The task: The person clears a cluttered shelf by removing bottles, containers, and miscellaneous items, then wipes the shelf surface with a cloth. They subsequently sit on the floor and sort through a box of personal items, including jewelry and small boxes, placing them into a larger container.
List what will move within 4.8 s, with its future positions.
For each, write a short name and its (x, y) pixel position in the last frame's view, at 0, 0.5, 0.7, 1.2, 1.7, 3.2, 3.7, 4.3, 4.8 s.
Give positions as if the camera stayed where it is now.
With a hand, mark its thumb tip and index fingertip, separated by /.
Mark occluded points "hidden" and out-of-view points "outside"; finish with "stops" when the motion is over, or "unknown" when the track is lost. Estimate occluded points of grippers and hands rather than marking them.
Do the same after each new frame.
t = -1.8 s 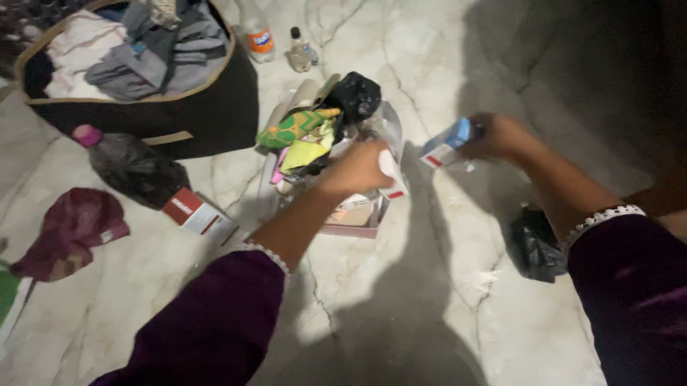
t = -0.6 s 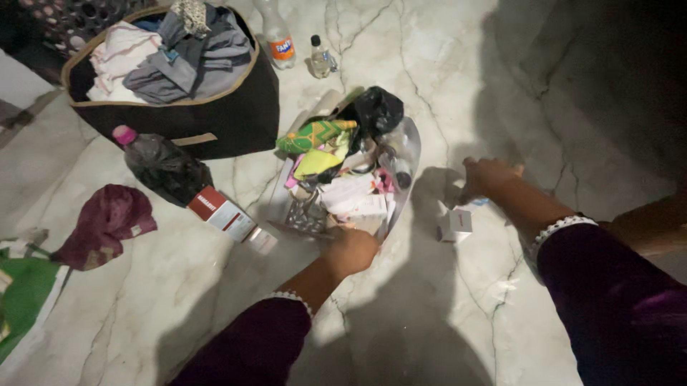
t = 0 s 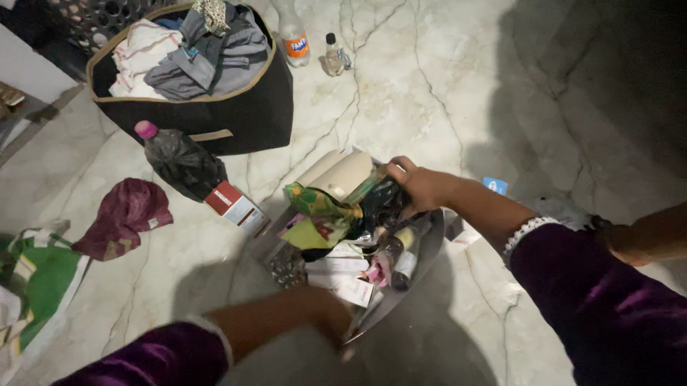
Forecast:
open white cardboard box: (346, 247) (386, 255) stops
crumpled black plastic bag: (383, 204) (409, 182) (457, 120) (471, 157) (471, 148) (511, 166) stops
beige wallet: (338, 175) (371, 163) (384, 158) (421, 144) (437, 157) stops
shiny green foil cone: (365, 187) (369, 165) (362, 109) (432, 166) (450, 189) stops
green and orange zigzag pouch with pink and yellow bits: (320, 206) (338, 210) (324, 198) (327, 185) (320, 181) (534, 246) (534, 303) (586, 309) (586, 309)
clear plastic tub of foil strips: hidden hidden (361, 215) (361, 215) (361, 215) (575, 274) (567, 309) (617, 308) (617, 308)
clear plastic bag with small bottles: (400, 252) (400, 252) (400, 252) (400, 252) (400, 252) (400, 252) (400, 252) (400, 252) (428, 246)
left hand: (360, 318)/(357, 313) (353, 182)/(357, 167) (342, 129)/(344, 115) (402, 165)/(418, 157) (373, 161)/(385, 142) (497, 241)/(492, 233) (493, 297)/(482, 276) (457, 246)/(449, 241) (413, 241)/(413, 226)
right hand: (407, 216)/(381, 171) (444, 158)/(437, 145) (498, 103)/(502, 86) (486, 178)/(486, 166) (453, 174)/(445, 160) (577, 265)/(568, 243) (567, 291)/(562, 270) (549, 240)/(539, 215) (475, 254)/(465, 239)

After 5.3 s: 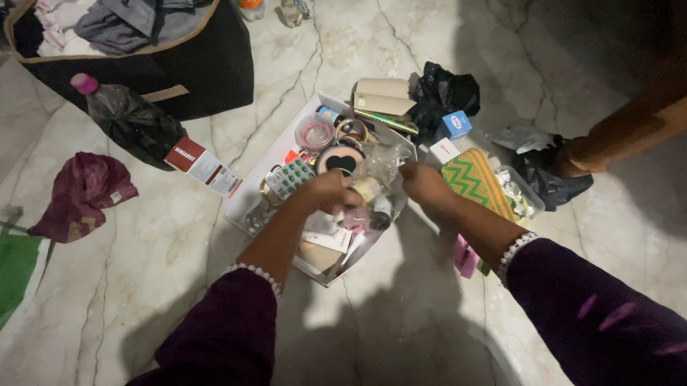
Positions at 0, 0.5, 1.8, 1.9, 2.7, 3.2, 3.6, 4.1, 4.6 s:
clear plastic bag with small bottles: (374, 188) (371, 190) (521, 282) (521, 281) (519, 215) (488, 211) stops
round pink compact with black heart: (340, 164) (340, 164) (340, 164) (340, 164) (340, 164) (340, 164) (340, 164) (339, 163) (413, 199)
left hand: (360, 199)/(348, 201) (371, 189)/(368, 179) (504, 300)/(499, 272) (505, 293)/(503, 267) (498, 232)/(509, 211) (387, 186)/(392, 180) (308, 173)/(309, 172) (331, 165)/(324, 172) (376, 214)/(368, 207)
right hand: (405, 184)/(400, 172) (380, 165)/(383, 168) (513, 281)/(494, 263) (516, 271)/(491, 245) (525, 217)/(510, 192) (492, 189)/(470, 144) (362, 176)/(361, 161) (347, 165)/(351, 147) (412, 190)/(405, 172)

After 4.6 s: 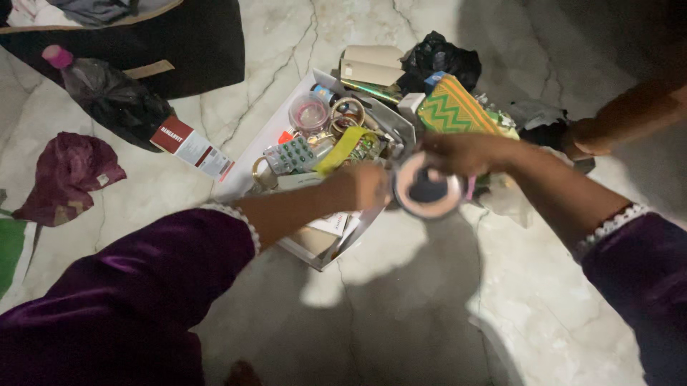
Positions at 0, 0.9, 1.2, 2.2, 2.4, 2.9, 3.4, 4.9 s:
round pink compact with black heart: (428, 187) (442, 236) stops
flat white paper packet: (301, 182) (299, 200) (299, 205) (309, 186) (341, 183) (457, 186) (453, 197) hidden
long white and orange carton: hidden hidden hidden (349, 144) (335, 149) (435, 191) (427, 196) hidden
pink flower hair clip: (366, 197) (366, 197) (366, 197) (366, 197) (366, 197) (356, 210) (346, 223) (427, 213)
thin pale green bangle: (345, 179) (345, 179) (345, 179) (345, 179) (345, 179) (345, 179) (337, 196) (419, 181)
left hand: (386, 201)/(378, 193) (298, 239)/(306, 226) (280, 219)/(287, 209) (299, 192)/(300, 180) (339, 172)/(345, 163) (362, 242)/(369, 224) (344, 216)/(341, 202) (431, 225)/(431, 177)
right hand: (425, 177)/(417, 157) (404, 206)/(404, 201) (354, 204)/(357, 196) (373, 149)/(373, 144) (367, 155)/(362, 146) (448, 167)/(455, 165) (444, 195)/(435, 177) (413, 189)/(406, 179)

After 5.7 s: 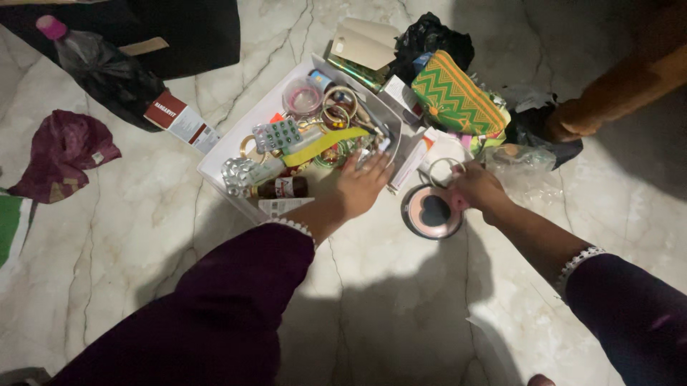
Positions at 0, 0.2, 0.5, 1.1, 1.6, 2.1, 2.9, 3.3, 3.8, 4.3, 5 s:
pink flower hair clip: (459, 199) (453, 198) (478, 205) stops
thin pale green bangle: (445, 173) (431, 183) (393, 174) stops
bunch of gold and green bangles: (331, 150) (331, 150) (330, 150) (329, 151) (328, 152) (324, 143) (309, 130) (327, 133) (345, 139) (366, 126) (366, 129)
pair of cream-gold bangles: (339, 105) (339, 105) (339, 105) (339, 105) (339, 105) (339, 105) (339, 105) (339, 105) (339, 105) (313, 80) (315, 90)
left hand: (375, 186)/(388, 166) (374, 179)/(389, 158) (329, 157)/(333, 146) (316, 166)/(338, 148) (330, 169)/(354, 157) (324, 124)/(300, 94) (305, 103)/(306, 79) (325, 102)/(328, 81) (350, 121)/(351, 109) (317, 102)/(316, 83) (358, 115)/(348, 94)
right hand: (455, 194)/(449, 181) (447, 198)/(445, 176) (444, 186)/(453, 163) (428, 175)/(438, 152) (416, 165)/(418, 131) (398, 153)/(396, 125) (359, 164)/(361, 157) (347, 136)/(355, 134) (341, 151)/(346, 153) (361, 142)/(364, 135) (366, 148)/(374, 132)

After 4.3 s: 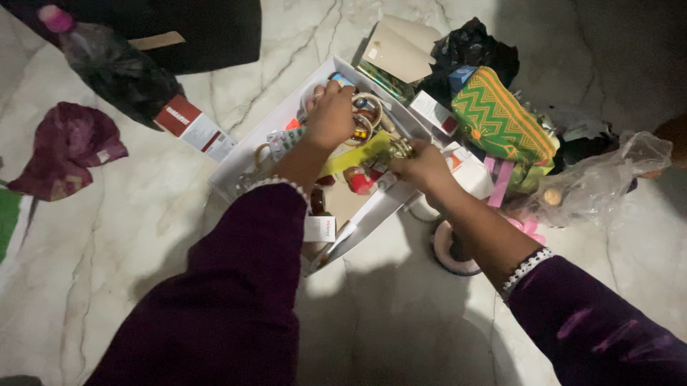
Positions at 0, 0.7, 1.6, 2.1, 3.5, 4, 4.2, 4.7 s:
bunch of gold and green bangles: (399, 148) (400, 152) (394, 212) (462, 209) hidden hidden (466, 200) (466, 200)
pair of cream-gold bangles: (364, 113) (384, 131) (394, 216) (463, 212) hidden hidden hidden hidden
white medicine carton with red lettering: (319, 228) (319, 228) (319, 228) (319, 228) (308, 229) (414, 204) (425, 215) (423, 206)
left hand: (348, 117)/(349, 96) (392, 135)/(383, 112) (388, 227)/(390, 169) (364, 276)/(361, 256) (313, 234)/(317, 208) (387, 215)/(392, 178) (370, 200)/(375, 185) (314, 234)/(305, 215)
right hand: (392, 164)/(396, 156) (398, 172)/(407, 155) (391, 186)/(377, 189) (445, 230)/(455, 218) (412, 197)/(423, 184) (411, 225)/(414, 174) (421, 232)/(430, 190) (408, 228)/(433, 176)

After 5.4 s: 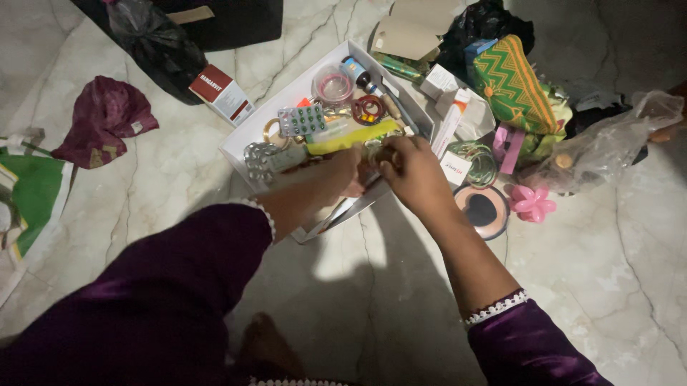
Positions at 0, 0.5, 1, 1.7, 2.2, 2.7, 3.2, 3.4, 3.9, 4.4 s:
brown glass medicine bottle: (370, 161) (421, 143) (477, 197) (465, 195) (457, 194) stops
slim white and orange ointment box: hidden (338, 202) (421, 227) (442, 213) (432, 206) hidden hidden hidden hidden hidden
small translucent bottle with green cap: (288, 159) (288, 159) (288, 159) (288, 159) (288, 159) (312, 151) (337, 144) (356, 155) (396, 192) (404, 199)
blister pack of green pills: (302, 119) (302, 119) (302, 119) (302, 119) (302, 119) (302, 119) (302, 119) (293, 114) (355, 115) (394, 219)
left hand: (370, 162)/(368, 170) (357, 168)/(349, 168) (416, 200)/(414, 195) (423, 188)/(420, 182) (358, 143)/(357, 141) (295, 165)/(285, 151) (316, 125)/(315, 124) (296, 133)/(296, 124) (335, 115)/(339, 111) (389, 198)/(396, 194)
right hand: (384, 166)/(387, 139) (415, 145)/(416, 129) (473, 199)/(472, 190) (457, 205)/(462, 185) (430, 153)/(437, 117) (350, 179)/(349, 157) (346, 171)/(363, 134) (361, 178)/(381, 141) (402, 213)/(403, 189) (413, 220)/(424, 194)

